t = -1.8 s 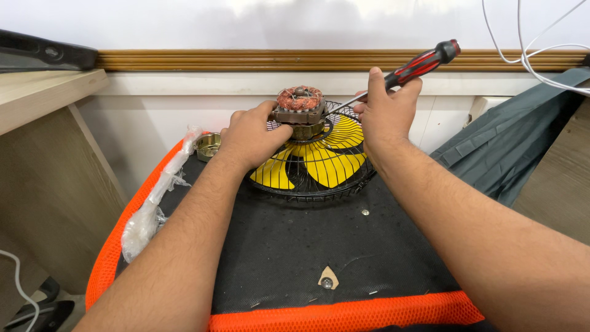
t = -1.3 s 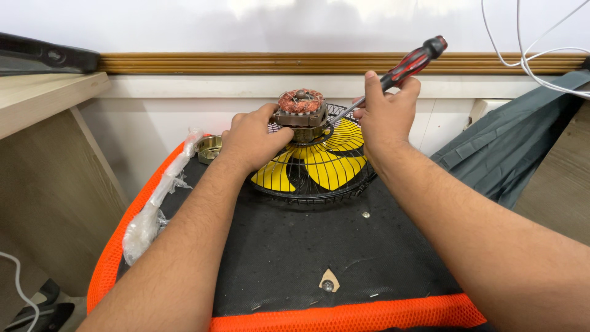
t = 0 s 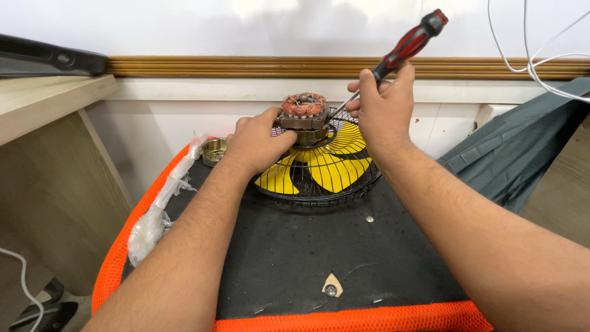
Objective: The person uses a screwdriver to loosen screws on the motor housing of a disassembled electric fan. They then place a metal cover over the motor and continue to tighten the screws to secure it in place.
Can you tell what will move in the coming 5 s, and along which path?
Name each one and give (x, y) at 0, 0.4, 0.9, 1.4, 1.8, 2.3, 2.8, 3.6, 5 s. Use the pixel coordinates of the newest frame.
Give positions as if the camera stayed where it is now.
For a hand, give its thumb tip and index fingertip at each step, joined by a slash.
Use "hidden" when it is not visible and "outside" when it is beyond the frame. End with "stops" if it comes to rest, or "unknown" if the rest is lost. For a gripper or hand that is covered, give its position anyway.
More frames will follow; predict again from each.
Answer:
red and black screwdriver: (383, 69) (391, 71) (392, 72) (393, 82) stops
right hand: (366, 74)/(385, 61) (375, 72)/(382, 67) (378, 69)/(381, 72) (375, 67)/(387, 75) (378, 74)/(387, 79) (388, 78)/(386, 78) (390, 84)/(388, 78) (385, 77)/(388, 80) (376, 78)/(389, 82)

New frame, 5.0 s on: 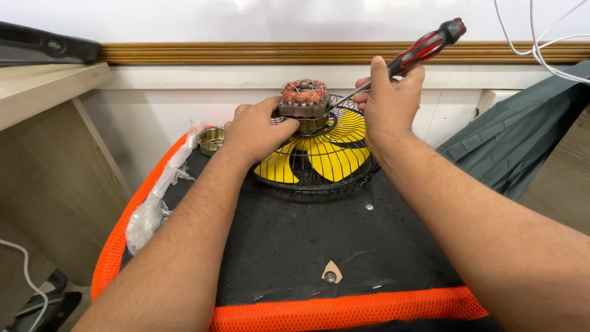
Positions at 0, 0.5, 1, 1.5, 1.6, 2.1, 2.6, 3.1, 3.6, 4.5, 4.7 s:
right hand: (378, 60)/(391, 65) (383, 65)/(391, 62) (393, 71)/(393, 62) (388, 64)/(393, 68) (391, 70)/(392, 65) (384, 58)/(391, 70) (378, 61)/(391, 67) (389, 69)/(391, 68) (383, 61)/(392, 69) (398, 63)/(392, 67) (397, 72)/(391, 66)

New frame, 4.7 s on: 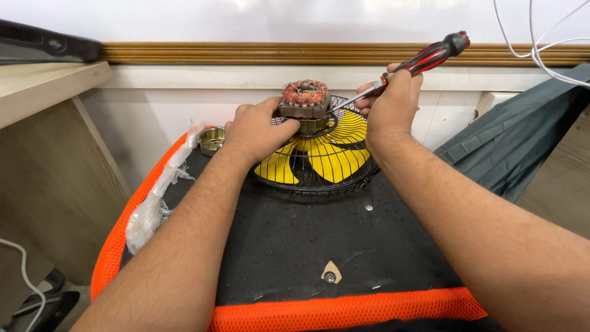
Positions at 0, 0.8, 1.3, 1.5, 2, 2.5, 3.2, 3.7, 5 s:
right hand: (397, 74)/(392, 68) (396, 74)/(392, 68) (382, 59)/(392, 68) (392, 63)/(392, 70) (384, 66)/(393, 72) (396, 76)/(393, 72) (379, 61)/(390, 71) (400, 73)/(390, 72) (390, 64)/(394, 75)

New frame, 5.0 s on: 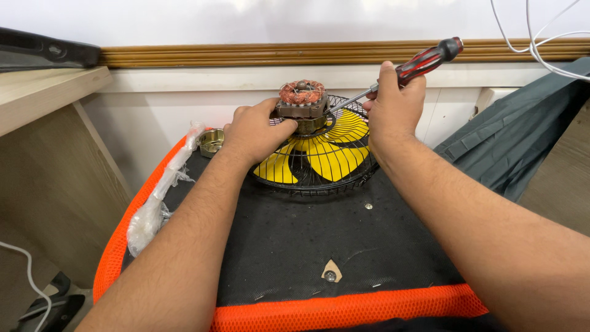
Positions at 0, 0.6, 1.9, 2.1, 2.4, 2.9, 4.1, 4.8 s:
red and black screwdriver: (398, 77) (394, 81) (392, 102) (390, 107) (388, 114) (391, 116) stops
left hand: (292, 127)/(281, 104) (292, 127)/(281, 104) (258, 109)/(256, 114) (257, 111)/(256, 117) (259, 111)/(257, 116) (259, 111)/(257, 117) (262, 113)/(257, 120) (265, 117)/(256, 121)
right hand: (388, 63)/(392, 73) (412, 64)/(398, 70) (446, 85)/(417, 94) (437, 89)/(418, 100) (424, 97)/(413, 112) (434, 115)/(431, 108) (436, 93)/(451, 92) (428, 98)/(445, 95)

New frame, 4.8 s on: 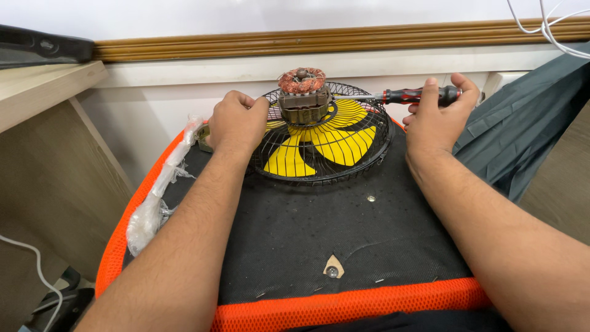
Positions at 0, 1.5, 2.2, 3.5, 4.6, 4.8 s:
red and black screwdriver: (395, 96) (399, 98) (401, 92) (396, 87) (404, 81) (405, 81)
left hand: (263, 105)/(253, 109) (261, 104)/(254, 111) (262, 104)/(253, 110) (263, 105)/(252, 109) (267, 105)/(254, 107) (278, 101)/(269, 92)
right hand: (433, 81)/(451, 77) (426, 79)/(459, 70) (420, 78)/(472, 59) (417, 71)/(464, 51) (439, 61)/(484, 55) (441, 63)/(485, 58)

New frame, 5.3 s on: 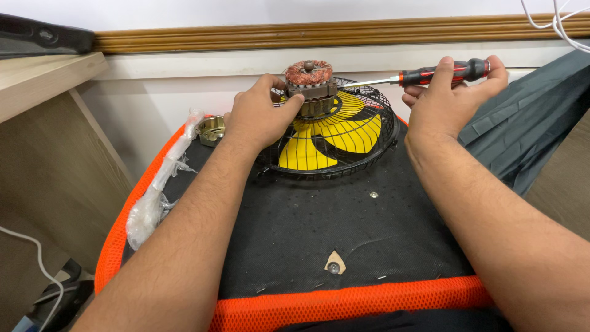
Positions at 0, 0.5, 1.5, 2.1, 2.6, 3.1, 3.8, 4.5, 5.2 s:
round metal motor cover: (213, 131) (213, 131) (213, 131) (224, 127) (225, 126) (225, 56) (327, 75) (321, 76) (322, 74)
left hand: (300, 101)/(282, 87) (321, 109)/(274, 83) (320, 107)/(290, 58) (233, 132)/(211, 121) (215, 119)/(211, 114) (204, 40)/(191, 40) (330, 78)/(323, 52) (330, 101)/(306, 57) (325, 100)/(297, 50)
right hand: (447, 61)/(492, 58) (454, 72)/(484, 75) (449, 72)/(480, 76) (447, 75)/(477, 78) (447, 76)/(475, 80) (444, 75)/(472, 78) (440, 77)/(470, 81) (440, 78)/(469, 79) (458, 66)/(492, 67)

